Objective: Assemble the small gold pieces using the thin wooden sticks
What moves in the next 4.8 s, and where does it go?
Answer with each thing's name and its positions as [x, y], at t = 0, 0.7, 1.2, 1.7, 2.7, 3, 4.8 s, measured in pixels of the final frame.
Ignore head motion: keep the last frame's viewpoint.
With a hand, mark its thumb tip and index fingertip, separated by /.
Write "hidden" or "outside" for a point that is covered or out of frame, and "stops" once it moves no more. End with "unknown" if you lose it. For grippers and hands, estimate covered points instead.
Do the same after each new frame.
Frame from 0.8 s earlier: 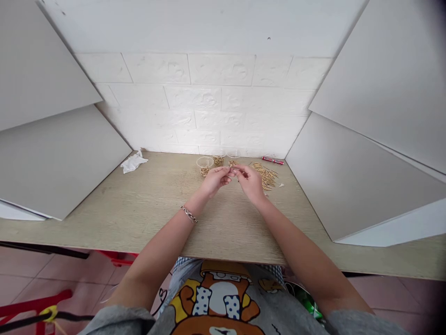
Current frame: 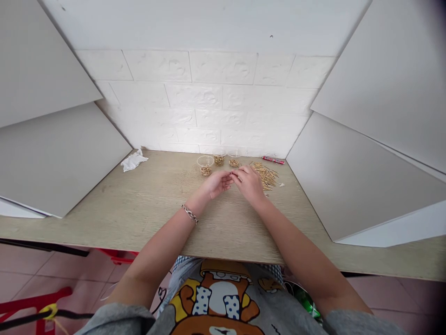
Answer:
left hand: [232, 173]/[233, 175] [222, 180]/[223, 185] [222, 180]/[223, 185] [224, 179]/[224, 185] [230, 174]/[231, 180] [229, 176]/[231, 183] [233, 175]/[234, 181]
right hand: [232, 175]/[231, 173] [231, 181]/[231, 185] [230, 182]/[230, 186] [229, 183]/[229, 186] [238, 156]/[234, 150] unknown

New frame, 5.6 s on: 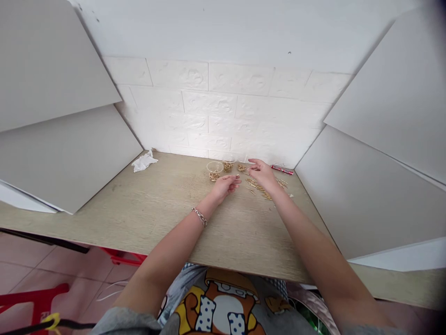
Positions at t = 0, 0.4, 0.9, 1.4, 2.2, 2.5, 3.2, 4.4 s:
left hand: [237, 177]/[240, 179] [240, 180]/[242, 183] [237, 179]/[240, 181] [238, 180]/[240, 184] [242, 183]/[243, 185] [243, 183]/[244, 185] [243, 184]/[243, 188] [241, 185]/[241, 193]
right hand: [249, 172]/[247, 161] [241, 186]/[237, 177] [240, 185]/[236, 183] [248, 178]/[247, 185] [248, 181]/[243, 181] [247, 181]/[243, 182] [247, 182]/[243, 183] [247, 184]/[244, 186]

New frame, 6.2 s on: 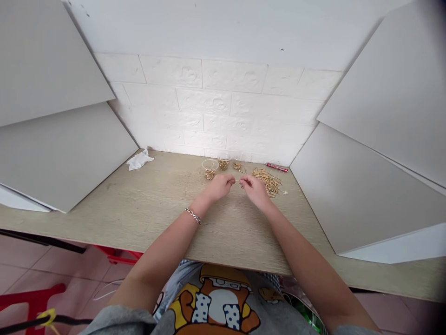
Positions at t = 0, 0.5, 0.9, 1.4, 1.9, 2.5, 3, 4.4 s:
left hand: [232, 181]/[236, 185] [237, 178]/[238, 180] [221, 167]/[221, 166] [214, 172]/[211, 177] [212, 175]/[210, 178] [213, 172]/[211, 175] [217, 170]/[213, 167] [202, 158]/[195, 164]
right hand: [242, 181]/[239, 183] [246, 177]/[243, 179] [267, 179]/[264, 179] [269, 176]/[265, 175] [268, 175]/[266, 171] [267, 175]/[264, 171] [238, 163]/[233, 156] [225, 162]/[224, 165]

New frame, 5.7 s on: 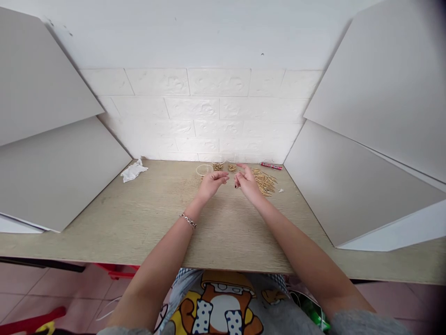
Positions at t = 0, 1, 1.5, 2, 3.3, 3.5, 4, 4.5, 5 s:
left hand: [229, 179]/[229, 176] [232, 183]/[234, 183] [230, 179]/[230, 181] [231, 179]/[230, 178] [229, 178]/[227, 184] stops
right hand: [237, 173]/[236, 164] [233, 178]/[230, 169] [232, 179]/[228, 178] [232, 178]/[230, 179] [232, 175]/[233, 176] [230, 177]/[230, 179] stops

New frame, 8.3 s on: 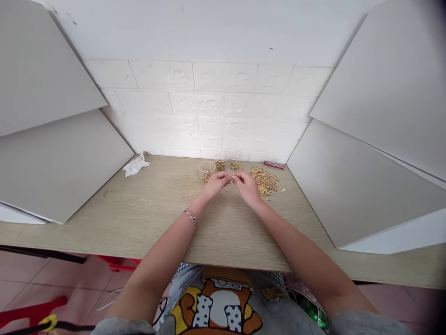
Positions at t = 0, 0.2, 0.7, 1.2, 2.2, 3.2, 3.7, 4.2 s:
right hand: [234, 177]/[231, 179] [233, 177]/[231, 178] [233, 177]/[232, 179] [233, 176]/[233, 179] [232, 176]/[232, 179] [233, 177]/[232, 181] [244, 165]/[237, 165] [233, 171]/[233, 168]

